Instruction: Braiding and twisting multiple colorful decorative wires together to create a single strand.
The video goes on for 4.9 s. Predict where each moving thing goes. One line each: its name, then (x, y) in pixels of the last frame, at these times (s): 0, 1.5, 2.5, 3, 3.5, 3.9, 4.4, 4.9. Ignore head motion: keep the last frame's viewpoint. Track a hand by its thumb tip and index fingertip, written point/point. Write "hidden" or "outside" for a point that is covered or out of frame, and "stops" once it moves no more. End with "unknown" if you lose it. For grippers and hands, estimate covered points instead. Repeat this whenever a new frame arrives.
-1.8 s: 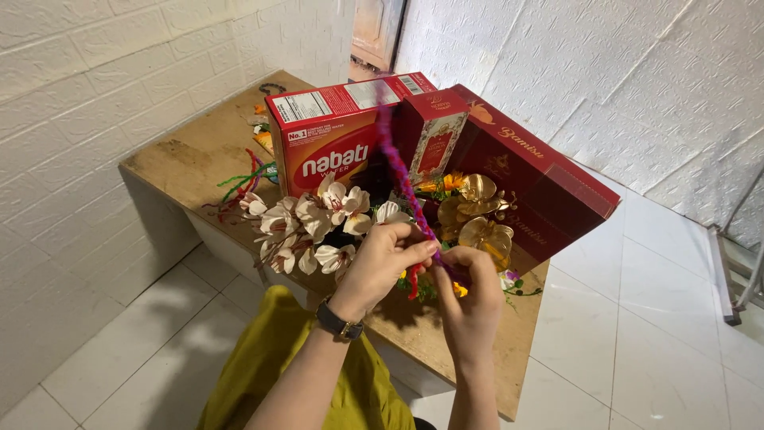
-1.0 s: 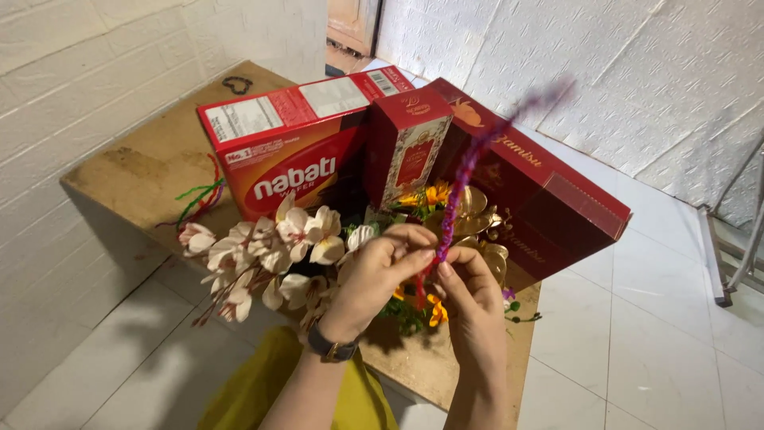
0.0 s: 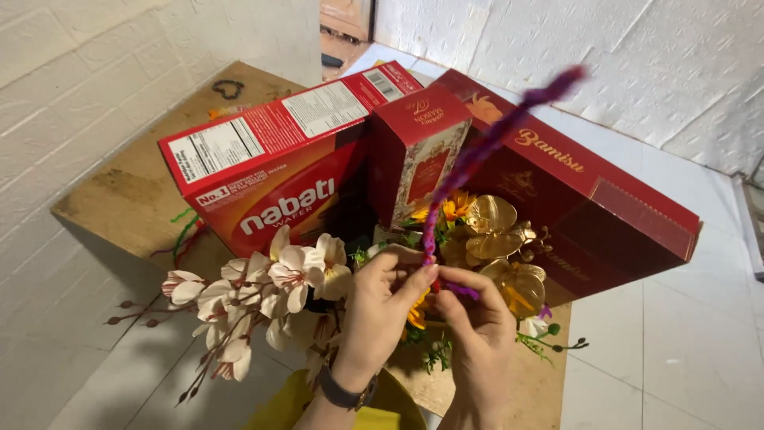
purple and red braided pipe cleaner strand: (466, 165) (376, 203) (497, 287) (537, 300) (554, 329) (548, 312) (475, 238) (440, 246)
left hand: (436, 276)/(434, 273) (428, 324)/(433, 321) (424, 339)/(426, 322) (426, 331)/(426, 317) (433, 355)/(428, 346) (437, 366)/(432, 347) (433, 350)/(433, 346) (425, 340)/(418, 341)
right hand: (443, 296)/(445, 273) (437, 342)/(446, 328) (446, 330)/(447, 304) (447, 319)/(447, 305) (448, 326)/(448, 313) (448, 337)/(446, 321) (463, 328)/(462, 318) (436, 339)/(431, 320)

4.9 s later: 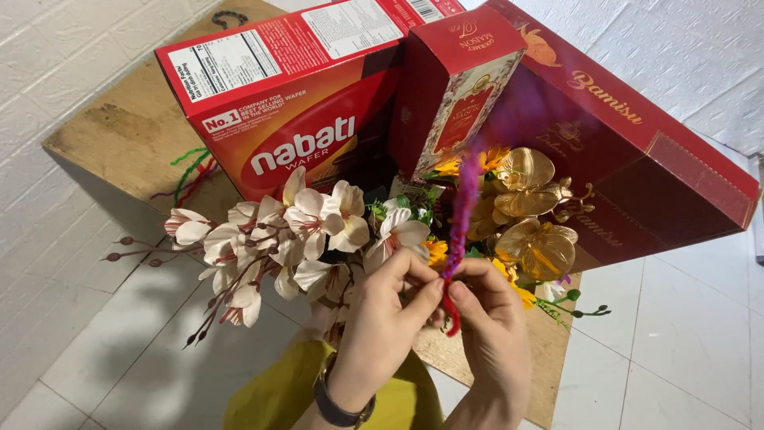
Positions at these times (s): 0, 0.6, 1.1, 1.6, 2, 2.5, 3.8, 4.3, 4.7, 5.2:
purple and red braided pipe cleaner strand: (466, 191) (493, 200) (549, 213) (560, 263) (559, 255) (566, 295) (480, 329) (532, 232) (467, 253) (454, 239)
left hand: (443, 290)/(435, 290) (437, 299)/(438, 299) (436, 294)/(436, 298) (448, 309)/(448, 304) (442, 316)/(450, 306) (443, 323)/(447, 323) (436, 279)/(441, 276) (460, 322)/(454, 327) (453, 326)/(449, 330) (441, 311)/(447, 295)
right hand: (454, 290)/(448, 272) (456, 296)/(450, 275) (455, 295)/(455, 278) (465, 299)/(460, 283) (466, 307)/(454, 296) (460, 317)/(452, 307) (444, 324)/(445, 296) (505, 291)/(505, 276) (492, 290)/(498, 256) (459, 314)/(458, 291)

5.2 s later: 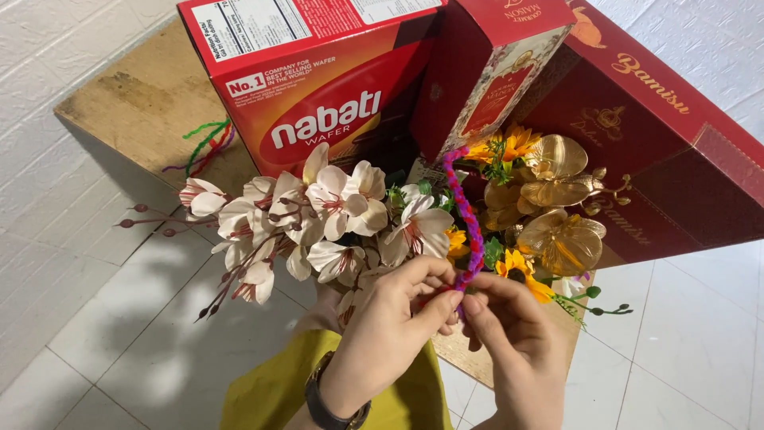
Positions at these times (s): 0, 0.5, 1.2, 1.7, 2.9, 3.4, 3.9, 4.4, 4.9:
purple and red braided pipe cleaner strand: (473, 229) (483, 228) (516, 219) (518, 226) (501, 219) (510, 228) (566, 365) (568, 210) (587, 277)
left hand: (457, 302)/(463, 286) (458, 312)/(468, 285) (464, 299)/(471, 307) (471, 322)/(471, 302) (464, 312)/(464, 307) (453, 314)/(464, 313) (462, 338)/(471, 327) (462, 313)/(462, 315) (470, 314)/(473, 311)
right hand: (473, 307)/(473, 284) (474, 305)/(473, 286) (489, 297)/(493, 281) (495, 312)/(494, 295) (480, 312)/(484, 290) (477, 318)/(481, 291) (484, 334)/(482, 315) (492, 310)/(487, 282) (481, 302)/(476, 289)

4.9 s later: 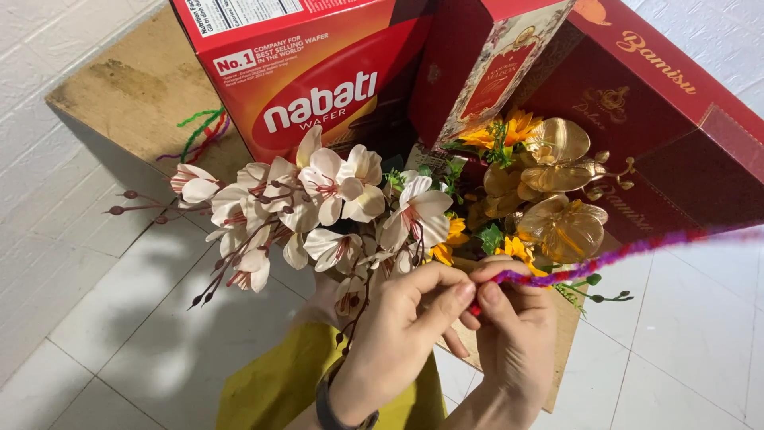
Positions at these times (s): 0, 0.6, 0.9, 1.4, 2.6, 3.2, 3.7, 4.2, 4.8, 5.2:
purple and red braided pipe cleaner strand: (597, 263) (534, 267) (592, 315) (609, 383) (551, 323) (402, 279) (377, 283) (396, 277) (394, 279) (397, 264)
left hand: (475, 301)/(479, 297) (430, 314)/(432, 308) (387, 377)/(392, 375) (393, 393)/(397, 385) (364, 354)/(363, 307) (370, 308)/(385, 284) (354, 319)/(367, 292) (365, 316)/(371, 284) (373, 319)/(377, 289) (366, 311)/(376, 279)
right hand: (486, 289)/(482, 277) (475, 274)/(464, 271) (486, 310)/(469, 294) (468, 375)/(460, 311) (606, 350)/(589, 322) (551, 335)/(573, 285) (466, 350)/(470, 330) (416, 359)/(415, 334) (399, 351)/(395, 334) (422, 330)/(415, 316)

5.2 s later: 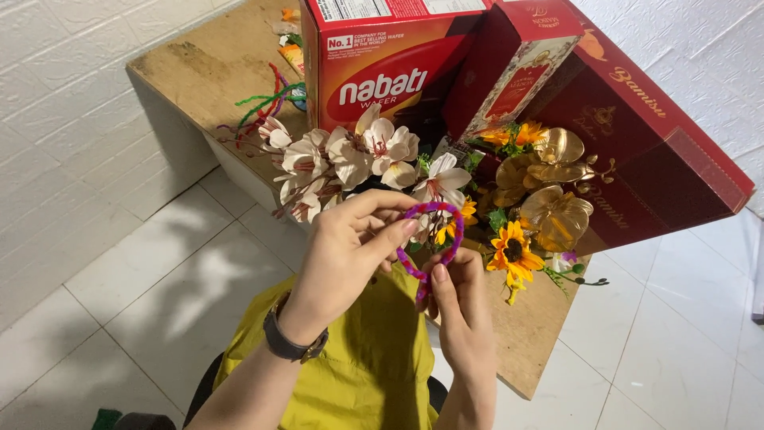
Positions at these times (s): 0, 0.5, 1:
left hand: (409, 229)/(420, 207) (388, 205)/(405, 214) (390, 221)/(403, 237)
right hand: (440, 268)/(434, 260) (432, 282)/(428, 263) (431, 282)/(425, 260)

